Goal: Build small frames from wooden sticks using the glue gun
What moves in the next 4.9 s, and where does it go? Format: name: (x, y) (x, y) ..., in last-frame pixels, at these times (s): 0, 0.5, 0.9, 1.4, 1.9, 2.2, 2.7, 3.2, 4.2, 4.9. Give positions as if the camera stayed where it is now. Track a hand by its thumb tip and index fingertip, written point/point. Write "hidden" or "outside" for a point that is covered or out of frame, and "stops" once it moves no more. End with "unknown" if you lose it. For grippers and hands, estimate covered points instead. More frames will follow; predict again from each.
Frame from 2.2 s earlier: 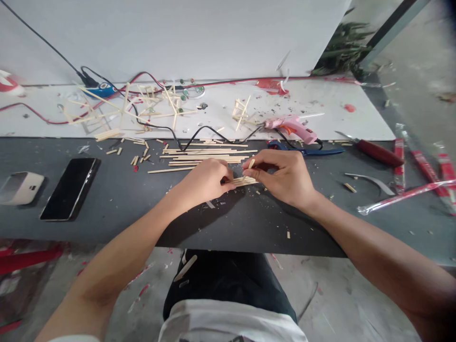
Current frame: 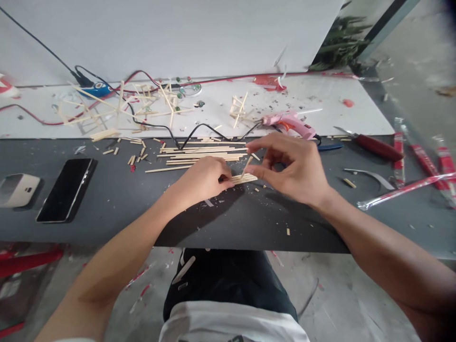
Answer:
right hand: (248, 168)/(247, 154) (249, 163)/(247, 167) (248, 164)/(247, 169) (249, 163)/(247, 168) (250, 164)/(249, 168) (250, 165)/(249, 168) (250, 165)/(251, 167) (247, 169)/(249, 168) (246, 168)/(247, 170) (245, 169)/(247, 171)

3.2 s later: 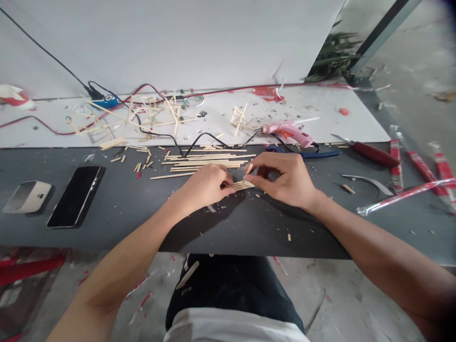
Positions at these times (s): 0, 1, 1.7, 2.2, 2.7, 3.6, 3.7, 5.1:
right hand: (247, 176)/(249, 175) (246, 175)/(247, 178) (246, 176)/(247, 178) (247, 176)/(248, 179) (247, 179)/(248, 177) (260, 176)/(246, 173) (260, 175)/(246, 174) (248, 171)/(247, 167)

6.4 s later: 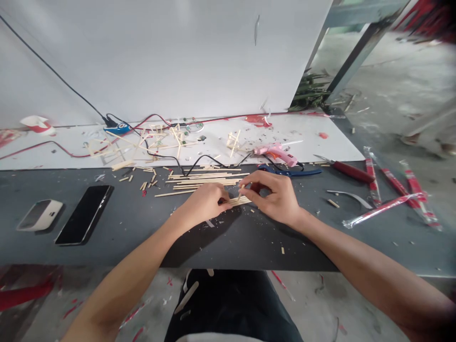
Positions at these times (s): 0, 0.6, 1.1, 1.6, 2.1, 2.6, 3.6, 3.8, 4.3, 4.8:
small wooden stick frame: (233, 143) (233, 143) (233, 143) (233, 143) (232, 142) (232, 136) (239, 171) stops
left hand: (231, 205)/(229, 207) (230, 205)/(229, 207) (231, 205)/(229, 208) (228, 197)/(229, 203) (225, 191)/(224, 199) (224, 190)/(222, 196) (222, 185)/(221, 193) (221, 186)/(219, 194) (227, 185)/(229, 186) (244, 194)/(243, 189)
right hand: (244, 190)/(241, 188) (243, 191)/(239, 185) (246, 187)/(244, 180) (254, 140)/(251, 139) (233, 132)/(236, 137) (230, 121)/(230, 122) (242, 145)/(243, 142) (239, 146)/(241, 143) stops

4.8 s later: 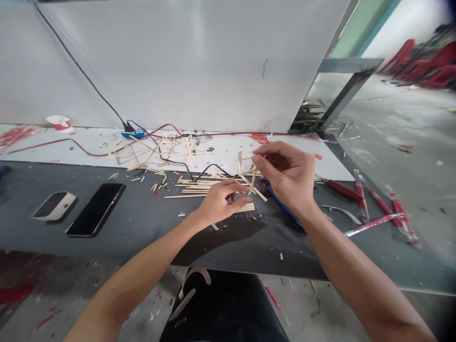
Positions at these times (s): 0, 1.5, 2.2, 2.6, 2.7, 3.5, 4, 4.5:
small wooden stick frame: (250, 177) (250, 178) (251, 178) (255, 172) (259, 165) (244, 163) (245, 165) (261, 154)
left hand: (251, 198)/(250, 195) (253, 198)/(251, 198) (252, 197)/(252, 198) (250, 196)/(250, 198) (249, 196)/(250, 198) (250, 196)/(249, 199) (248, 196)/(248, 197) (242, 189)/(245, 191)
right hand: (254, 158)/(255, 156) (253, 159)/(254, 157) (253, 159)/(254, 157) (261, 153)/(262, 151) (267, 147)/(267, 146) (249, 154)/(252, 155) (252, 158)/(252, 155) (296, 136)/(288, 137)

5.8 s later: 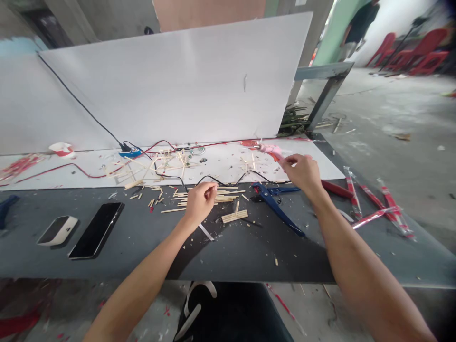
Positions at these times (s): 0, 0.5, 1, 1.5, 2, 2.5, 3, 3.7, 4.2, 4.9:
left hand: (216, 188)/(218, 188) (218, 190)/(221, 190) (231, 216)/(229, 214) (230, 221)/(231, 217) (229, 221)/(230, 217) (230, 223)/(232, 217) (217, 193)/(219, 199) (198, 181)/(201, 180) (195, 180)/(198, 179) (180, 181)/(181, 182)
right hand: (282, 162)/(282, 163) (284, 169)/(291, 171) (238, 211)/(234, 203) (233, 205)/(234, 212) (233, 206)/(232, 210) (237, 207)/(234, 203) (250, 181)/(248, 182) (249, 180)/(245, 182) (248, 183)/(244, 184) (244, 187)/(241, 188)

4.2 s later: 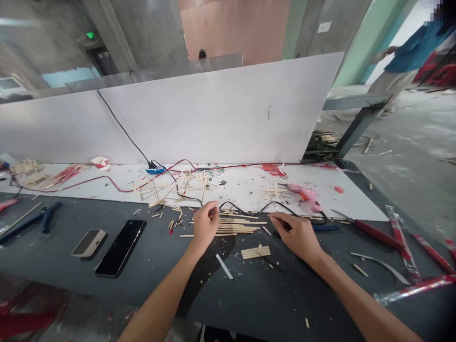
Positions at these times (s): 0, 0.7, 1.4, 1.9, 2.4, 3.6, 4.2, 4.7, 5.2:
left hand: (218, 208)/(220, 205) (201, 203)/(201, 204) (202, 201)/(203, 205) (200, 200)/(202, 201) (193, 196)/(196, 193) (201, 198)/(203, 200) (165, 193)/(167, 189) (220, 193)/(225, 191) (224, 183)/(229, 184)
right hand: (274, 218)/(268, 218) (269, 222)/(265, 221) (268, 223)/(265, 222) (269, 222)/(265, 222) (270, 222)/(266, 221) (270, 222)/(266, 222) (270, 223)/(265, 222) (273, 219)/(268, 220) (282, 211)/(277, 212)

